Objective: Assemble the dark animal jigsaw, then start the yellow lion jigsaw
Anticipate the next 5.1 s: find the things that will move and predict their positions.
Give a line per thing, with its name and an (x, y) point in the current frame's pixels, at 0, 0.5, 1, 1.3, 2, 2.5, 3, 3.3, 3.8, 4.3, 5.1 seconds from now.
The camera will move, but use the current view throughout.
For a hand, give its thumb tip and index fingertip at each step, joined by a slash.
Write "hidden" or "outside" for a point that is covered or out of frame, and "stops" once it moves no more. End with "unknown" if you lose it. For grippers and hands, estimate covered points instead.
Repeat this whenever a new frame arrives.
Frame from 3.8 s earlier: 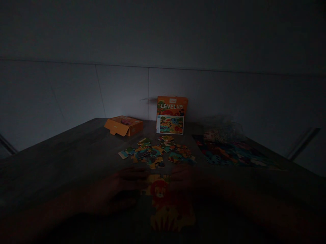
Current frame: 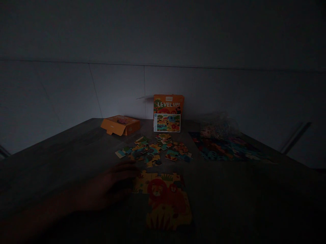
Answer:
yellow and light blue jigsaw piece: hidden hidden hidden hidden hidden hidden (157, 148) (153, 152) (143, 169) (140, 167) (128, 149)
left hand: (128, 189)/(142, 175) (128, 190)/(142, 180) (126, 191)/(142, 181) (124, 197)/(144, 183) (132, 179)/(138, 161) (132, 179)/(138, 161) (130, 181)/(139, 164) (129, 183)/(142, 164) (129, 180)/(144, 167) (130, 174)/(142, 158) (119, 156)/(124, 148)

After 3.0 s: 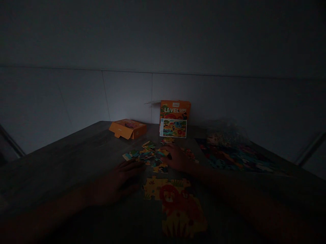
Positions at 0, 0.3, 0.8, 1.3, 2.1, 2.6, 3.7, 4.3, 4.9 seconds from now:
yellow and light blue jigsaw piece: (163, 153) (160, 157) (151, 175) (148, 172) (136, 153) (130, 155) hidden hidden hidden
left hand: (138, 186)/(146, 169) (137, 188)/(150, 169) (137, 184)/(152, 172) (138, 178)/(151, 163) (128, 160)/(132, 152) (131, 163)/(133, 159) (136, 174)/(143, 164) (134, 175)/(142, 164) (133, 172)/(141, 155)
right hand: (162, 158)/(161, 150) (165, 150)/(162, 150) (157, 171)/(151, 162) (153, 178)/(147, 158) (164, 155)/(158, 151) (157, 165)/(156, 160) (158, 165)/(158, 166) (158, 166)/(154, 166) (160, 166)/(152, 164)

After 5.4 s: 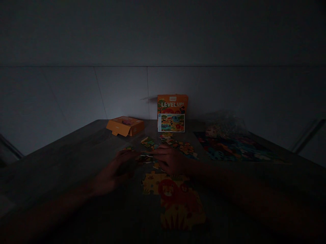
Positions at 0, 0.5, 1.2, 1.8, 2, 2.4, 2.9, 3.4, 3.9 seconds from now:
green and yellow jigsaw piece: hidden hidden hidden (155, 148) (150, 146) (146, 152) (161, 188) (155, 183) (139, 161)
left hand: (132, 171)/(140, 154) (132, 171)/(137, 146) unknown
right hand: (158, 161)/(152, 162) (159, 159)/(147, 151) (165, 147)/(170, 135) (159, 144)/(161, 141) (144, 147)/(150, 142) (149, 161)/(146, 144) (169, 173)/(163, 175) (163, 178)/(161, 181) (161, 181)/(160, 180)

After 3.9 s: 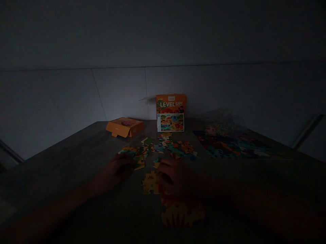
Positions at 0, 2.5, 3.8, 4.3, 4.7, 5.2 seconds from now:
left hand: (133, 168)/(138, 164) (169, 137)/(166, 139) (155, 137)/(153, 136) unknown
right hand: (162, 181)/(161, 180) (167, 136)/(167, 138) (167, 135)/(169, 138) (168, 134)/(168, 136) (168, 130)/(170, 133) (169, 129)/(168, 132)

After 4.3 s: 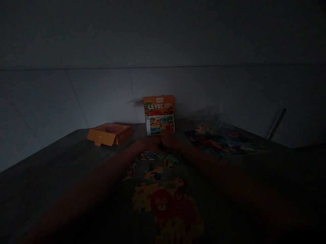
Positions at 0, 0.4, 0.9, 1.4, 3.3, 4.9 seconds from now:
right hand: (159, 138)/(159, 140) (159, 134)/(161, 137) (160, 132)/(159, 135) (157, 136)/(158, 140) (180, 148)/(177, 141) (181, 153)/(174, 143)

